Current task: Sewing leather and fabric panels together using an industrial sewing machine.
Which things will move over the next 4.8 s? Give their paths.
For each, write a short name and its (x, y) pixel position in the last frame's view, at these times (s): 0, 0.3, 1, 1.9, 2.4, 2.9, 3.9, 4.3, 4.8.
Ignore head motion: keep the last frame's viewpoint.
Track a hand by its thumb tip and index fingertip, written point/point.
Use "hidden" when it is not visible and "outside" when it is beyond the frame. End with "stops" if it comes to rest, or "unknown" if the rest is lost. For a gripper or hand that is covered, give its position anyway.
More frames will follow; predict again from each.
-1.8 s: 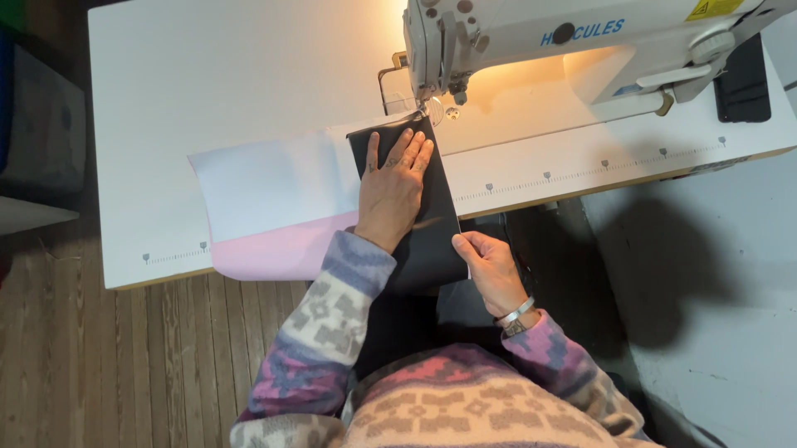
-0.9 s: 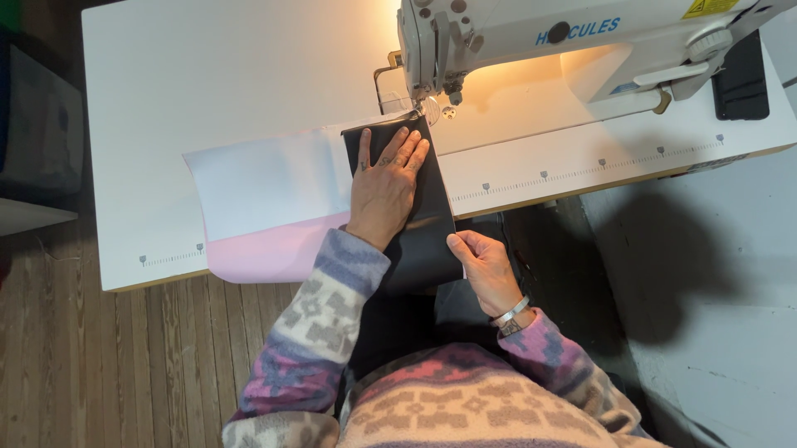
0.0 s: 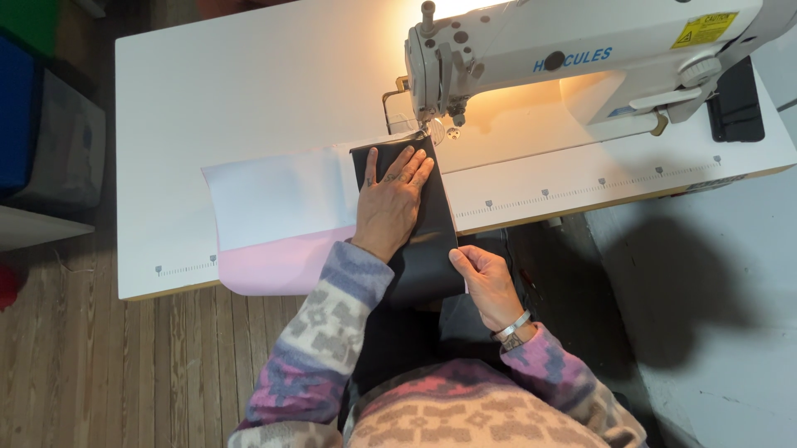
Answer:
left hand: (415, 190)/(429, 159) (415, 190)/(429, 160) (416, 188)/(429, 158) (416, 181)/(428, 153) (413, 183)/(425, 151) (416, 178)/(425, 151) (361, 223)/(341, 212) (366, 225)/(355, 232) (370, 227)/(357, 239)
right hand: (454, 254)/(447, 259) (453, 254)/(446, 259) (454, 253)/(447, 258) (454, 257)/(447, 260) (453, 265)/(445, 267) (453, 265)/(447, 269) (448, 236)/(443, 243) stops

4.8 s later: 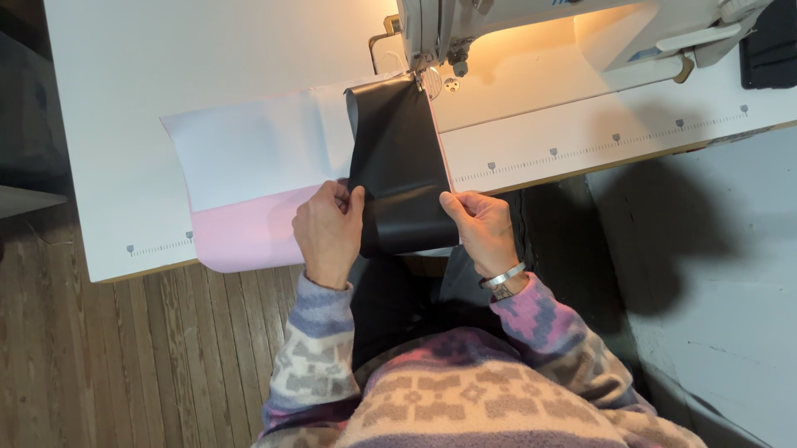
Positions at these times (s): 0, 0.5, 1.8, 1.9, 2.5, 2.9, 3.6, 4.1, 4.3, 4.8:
left hand: (361, 189)/(347, 201) (418, 150)/(428, 118) (417, 148)/(414, 113) (417, 148)/(414, 113) (415, 144)/(411, 109) (399, 93)/(395, 75) (408, 60)/(400, 47) (407, 75)/(402, 43) (403, 75)/(393, 56) (409, 66)/(405, 46)
right hand: (445, 198)/(441, 202) (446, 196)/(440, 206) (448, 246)/(443, 254) (447, 245)/(442, 254) (448, 242)/(442, 249) (446, 237)/(439, 246) (446, 233)/(437, 241) (444, 232)/(438, 237) (445, 238)/(439, 241) (445, 200)/(442, 216)

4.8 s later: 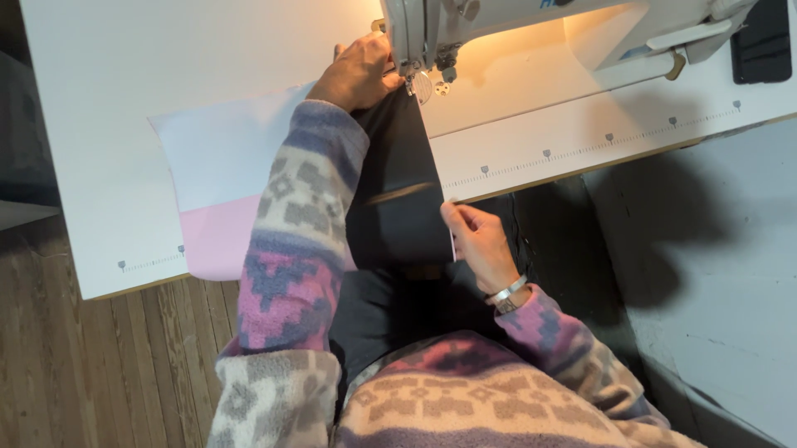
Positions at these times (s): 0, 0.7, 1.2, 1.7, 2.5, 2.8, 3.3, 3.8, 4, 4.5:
left hand: (404, 76)/(399, 55) (404, 83)/(401, 65) (404, 81)/(399, 65) (402, 82)/(396, 65) (398, 72)/(394, 62) (397, 69)/(393, 61) (402, 76)/(402, 63) (398, 79)/(402, 68) (399, 77)/(406, 65) (409, 49)/(396, 57)

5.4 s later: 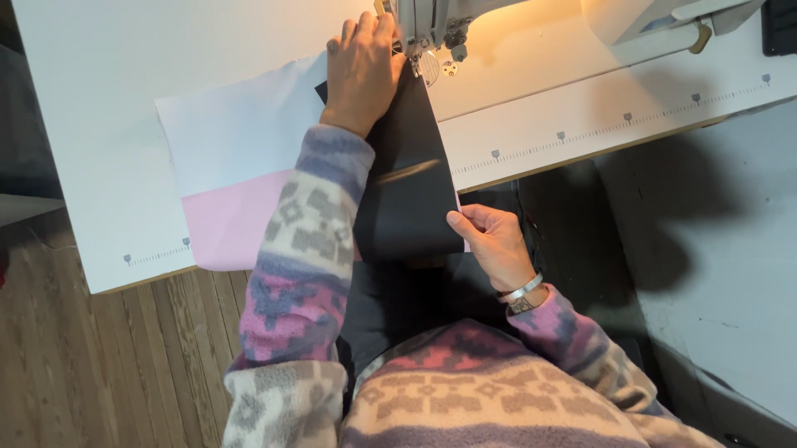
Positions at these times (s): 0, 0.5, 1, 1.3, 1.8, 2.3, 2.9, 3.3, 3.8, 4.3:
black leather and pink-white fabric panels: (315, 164) (313, 167) (320, 163) (314, 169) (312, 167) (315, 162) (317, 166) (321, 162) (320, 154) (315, 142)
left hand: (402, 58)/(392, 29) (407, 63)/(387, 21) (429, 177)/(429, 121) (428, 210)/(433, 158) (410, 178)/(411, 149) (414, 48)/(393, 32) (405, 49)/(391, 40) (403, 47)/(395, 36) (403, 42)/(394, 32) (395, 23)/(385, 16)
right hand: (451, 217)/(444, 213) (451, 219)/(445, 213) (454, 220)/(445, 213) (451, 216)/(446, 219) (447, 197)/(444, 205) (447, 198)/(443, 211) (450, 197)/(446, 205) (450, 194)/(448, 200) stops

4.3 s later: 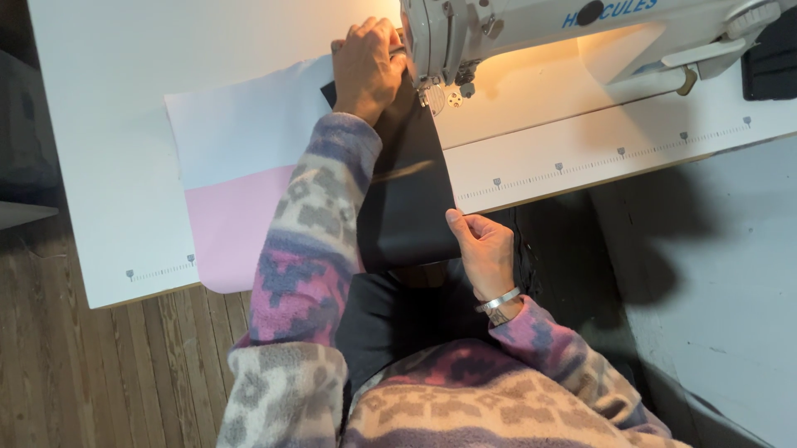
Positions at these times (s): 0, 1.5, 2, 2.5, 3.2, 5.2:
black leather and pink-white fabric panels: (320, 162) (317, 111) (321, 102) stops
left hand: (403, 53)/(394, 47) outside (405, 12)/outside (326, 190)/(313, 151) (326, 191)/(310, 150) unknown
right hand: (453, 212)/(449, 225) (452, 207)/(449, 216) (454, 207)/(450, 215) (449, 223)/(449, 218) (446, 230)/(445, 221) (456, 228)/(451, 229)

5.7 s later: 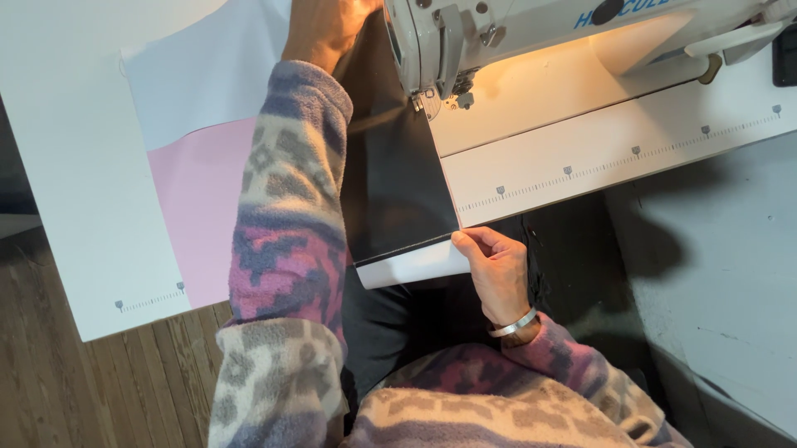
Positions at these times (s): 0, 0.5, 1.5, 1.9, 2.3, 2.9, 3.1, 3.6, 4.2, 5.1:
black leather and pink-white fabric panels: (293, 121) (299, 110) (306, 119) (309, 118) (306, 113) (298, 114) (299, 114) (293, 104) (280, 73) (276, 28)
right hand: (455, 236)/(452, 234) (453, 224)/(450, 224) (441, 241)/(451, 212) (439, 242)/(447, 215) (439, 242)/(448, 202) (441, 241)/(448, 197) (443, 237)/(448, 198) (450, 215)/(448, 178) (435, 193)/(436, 154) (423, 168)/(430, 128)

